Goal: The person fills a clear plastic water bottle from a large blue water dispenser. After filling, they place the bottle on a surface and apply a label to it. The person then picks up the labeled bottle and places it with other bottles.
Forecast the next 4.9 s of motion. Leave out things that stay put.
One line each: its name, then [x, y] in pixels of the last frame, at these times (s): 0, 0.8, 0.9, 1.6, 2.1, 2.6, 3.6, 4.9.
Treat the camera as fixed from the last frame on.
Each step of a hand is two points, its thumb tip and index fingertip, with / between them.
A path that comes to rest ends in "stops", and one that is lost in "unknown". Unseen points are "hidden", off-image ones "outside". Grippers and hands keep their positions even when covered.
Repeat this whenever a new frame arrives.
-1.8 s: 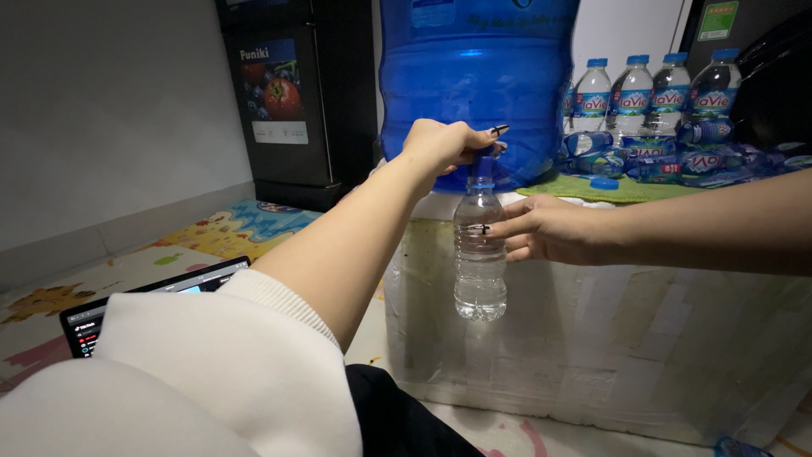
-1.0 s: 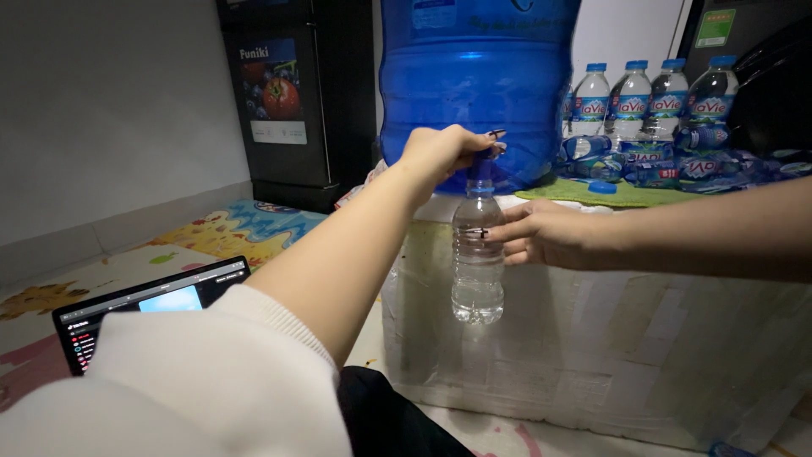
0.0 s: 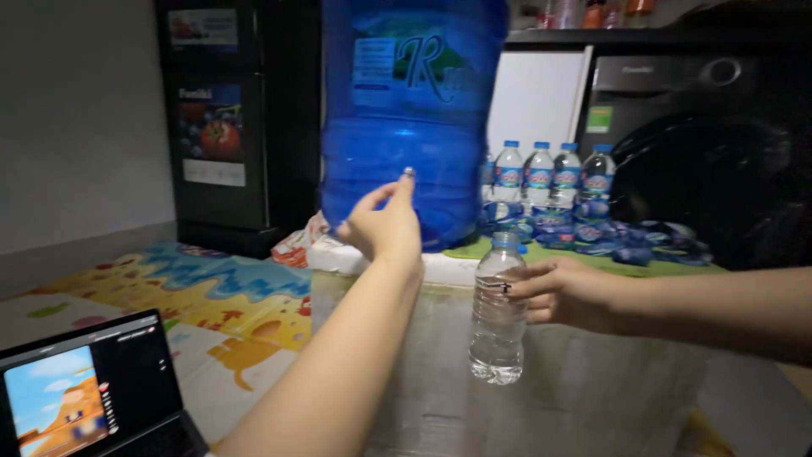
clear plastic water bottle: [499, 311] [524, 300] [523, 300] [517, 299] [503, 307] [504, 302] [521, 277] [531, 191]
blue bottle cap: hidden hidden hidden [509, 217] [510, 231] [510, 222] hidden [543, 127]
left hand: [417, 181]/[401, 191] [509, 242]/[511, 232] [509, 245]/[512, 238] [508, 220]/[507, 212] [523, 235]/[511, 224] [532, 225]/[493, 219] [543, 195]/[528, 201] [529, 218]/[511, 183]
right hand: [497, 290]/[493, 280] [521, 281]/[525, 271] [519, 284]/[522, 273] [518, 285]/[519, 271] [499, 287]/[499, 274] [501, 281]/[504, 268] [515, 253]/[517, 244] [531, 170]/[535, 164]

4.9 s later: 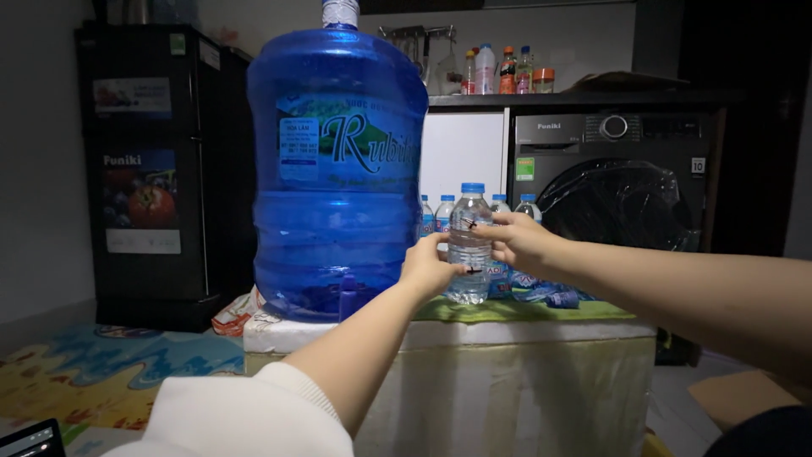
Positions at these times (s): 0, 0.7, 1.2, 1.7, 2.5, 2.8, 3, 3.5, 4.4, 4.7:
blue bottle cap: [472, 188] [460, 197] stops
blue LaVie plastic label: hidden hidden hidden [497, 264] [529, 258] [504, 287] [484, 299] [467, 314] [462, 301] [462, 303]
left hand: [471, 272]/[452, 238] [461, 281]/[426, 242] [482, 288]/[481, 280] [476, 289]/[478, 282] [488, 264]/[494, 268] [478, 271]/[475, 269] [463, 290]/[461, 282] [447, 297]/[450, 291] [437, 289]/[442, 287] [438, 286]/[439, 292]
right hand: [465, 228]/[470, 220] [490, 222]/[492, 223] [494, 274]/[501, 259] [493, 257]/[493, 241] [535, 231]/[514, 215] [508, 256]/[481, 235] [492, 266]/[465, 249] [480, 287]/[476, 297] [474, 279]/[456, 284] [476, 281]/[457, 285]

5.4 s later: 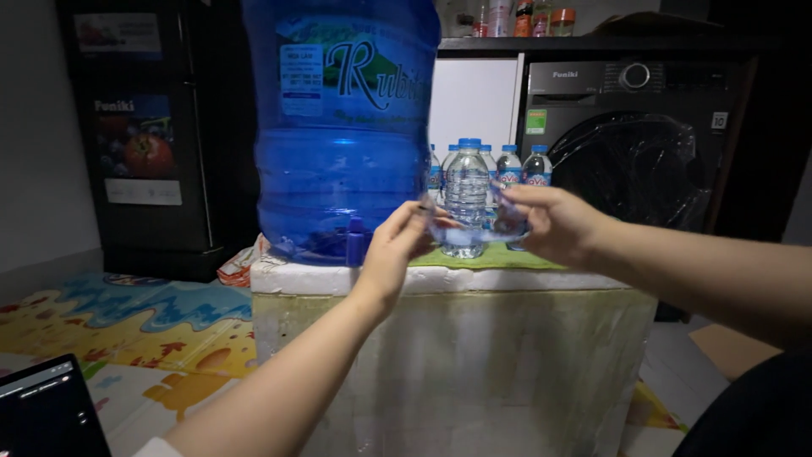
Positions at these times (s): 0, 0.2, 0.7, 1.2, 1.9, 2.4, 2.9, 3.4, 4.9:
clear plastic water bottle: [467, 199] [467, 199] [463, 201] [465, 227] [464, 242] [464, 242] [465, 243] [462, 242] [435, 244]
blue bottle cap: [469, 143] [469, 143] [469, 143] [467, 159] [460, 174] [460, 173] [464, 174] [462, 172] [447, 159]
blue LaVie plastic label: [476, 231] [528, 222] [549, 245] [535, 251] [518, 255] [519, 255] [519, 256] [524, 252] [448, 212]
left hand: [426, 209]/[444, 212] [427, 221]/[427, 211] [482, 211]/[441, 181] [454, 195]/[458, 199] [459, 208]/[437, 216] [464, 207]/[438, 212] [454, 212]/[446, 216] [459, 204]/[468, 216] [416, 240]/[463, 244]
right hand: [504, 191]/[493, 194] [542, 170]/[532, 179] [525, 186]/[520, 186] [489, 187]/[485, 186] [476, 204]/[474, 211] [475, 201]/[474, 211] [473, 200]/[473, 210] [474, 201]/[483, 204] [455, 209]/[439, 196]

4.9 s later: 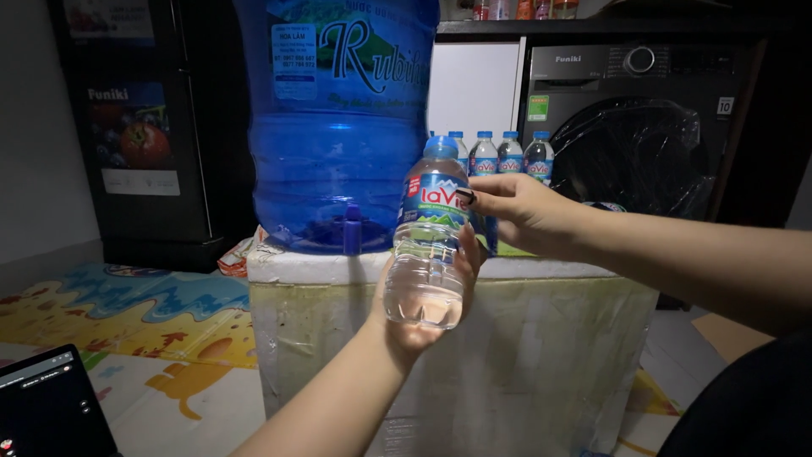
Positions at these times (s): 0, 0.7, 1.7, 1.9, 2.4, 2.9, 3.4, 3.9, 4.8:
clear plastic water bottle: [430, 236] [435, 239] [439, 238] [442, 235] [448, 239] [448, 234] [445, 238] [444, 239] [412, 237]
blue bottle cap: [441, 147] [452, 151] [458, 152] [459, 146] [465, 159] [464, 160] [458, 163] [456, 165] [425, 164]
blue LaVie plastic label: [443, 203] [449, 207] [453, 206] [456, 202] [461, 208] [456, 206] [454, 208] [452, 209] [422, 205]
left hand: [410, 232]/[460, 236] [420, 239]/[463, 243] [431, 229]/[475, 236] [437, 229]/[478, 234] [439, 246]/[466, 257] [452, 239]/[415, 213] [458, 239]/[435, 221] [452, 242]/[433, 233] [384, 239]/[429, 241]
right hand: [450, 200]/[434, 186] [462, 204]/[437, 203] [473, 198]/[449, 200] [473, 197]/[451, 200] [468, 202]/[451, 209] [465, 196]/[455, 205] [469, 200]/[455, 205] [467, 200]/[455, 205] [452, 201]/[457, 201]

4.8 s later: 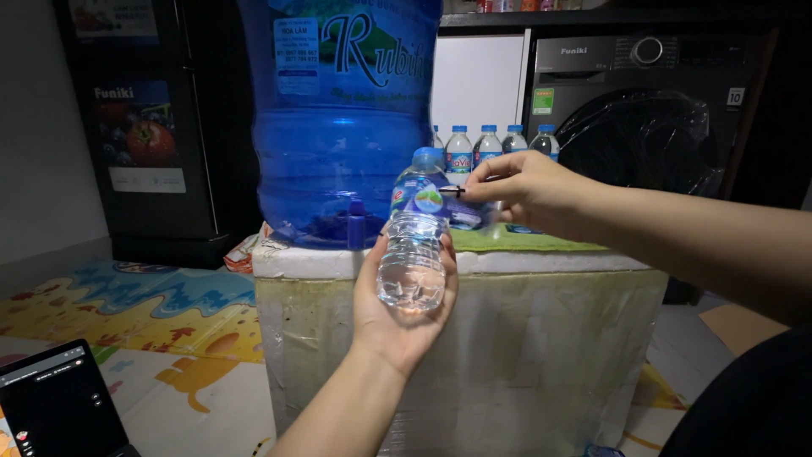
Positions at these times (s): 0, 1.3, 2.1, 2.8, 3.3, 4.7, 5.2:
clear plastic water bottle: [416, 232] [416, 233] [433, 227] [432, 224] [435, 223] [450, 220] [449, 224]
blue bottle cap: [429, 159] [425, 148] [437, 150] [435, 145] [434, 132] [459, 145] [455, 149]
blue LaVie plastic label: [426, 199] [420, 205] [433, 203] [432, 200] [433, 198] [447, 200] [447, 203]
left hand: [388, 234]/[433, 236] [391, 263]/[444, 236] [420, 249]/[458, 223] [412, 257]/[436, 229] [421, 259]/[438, 246] [483, 203]/[459, 216] [474, 207]/[465, 230]
right hand: [456, 195]/[461, 195] [446, 199]/[457, 201] [456, 196]/[466, 196] [448, 189]/[452, 194] [448, 182]/[429, 197] [456, 183]/[457, 197] [459, 170]/[455, 195]

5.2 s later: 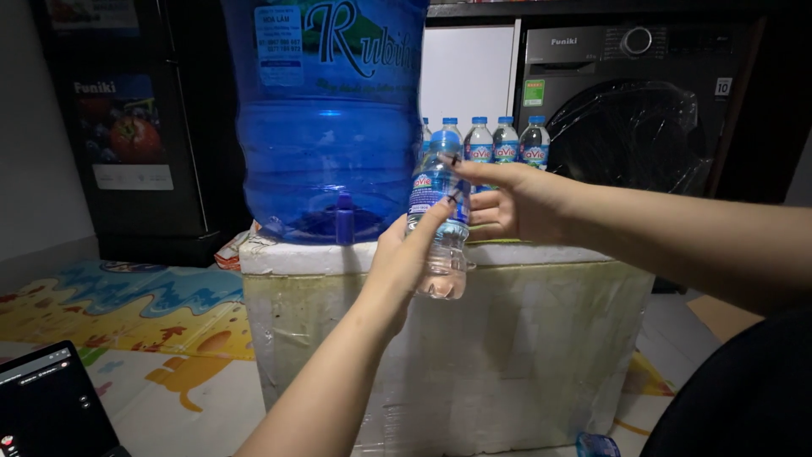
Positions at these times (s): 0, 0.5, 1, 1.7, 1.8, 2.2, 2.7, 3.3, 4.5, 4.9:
clear plastic water bottle: [440, 218] [436, 211] [434, 201] [451, 214] [452, 216] [451, 223] [447, 228] [445, 227] [447, 225] [456, 219]
blue bottle cap: [445, 141] [442, 133] [425, 120] [452, 140] [450, 140] [450, 153] [443, 159] [443, 155] [445, 155] [460, 151]
blue LaVie plastic label: [438, 197] [433, 189] [434, 177] [453, 193] [454, 194] [455, 202] [448, 202] [448, 199] [449, 201] [456, 201]
left hand: [466, 200]/[457, 224] [461, 204]/[418, 184] [422, 176]/[422, 200] [450, 199]/[427, 192] [444, 205]/[430, 196] [435, 211]/[439, 215] [420, 207]/[414, 188] [429, 215]/[420, 183] [460, 223]/[450, 191] [470, 227]/[463, 193]
right hand: [450, 163]/[446, 189] [460, 154]/[442, 162] [457, 184]/[427, 176] [458, 216]/[439, 184] [452, 217]/[437, 179] [455, 225]/[440, 191] [456, 213]/[436, 202] [456, 211]/[432, 202] [455, 191]/[446, 202] [460, 177]/[440, 193]

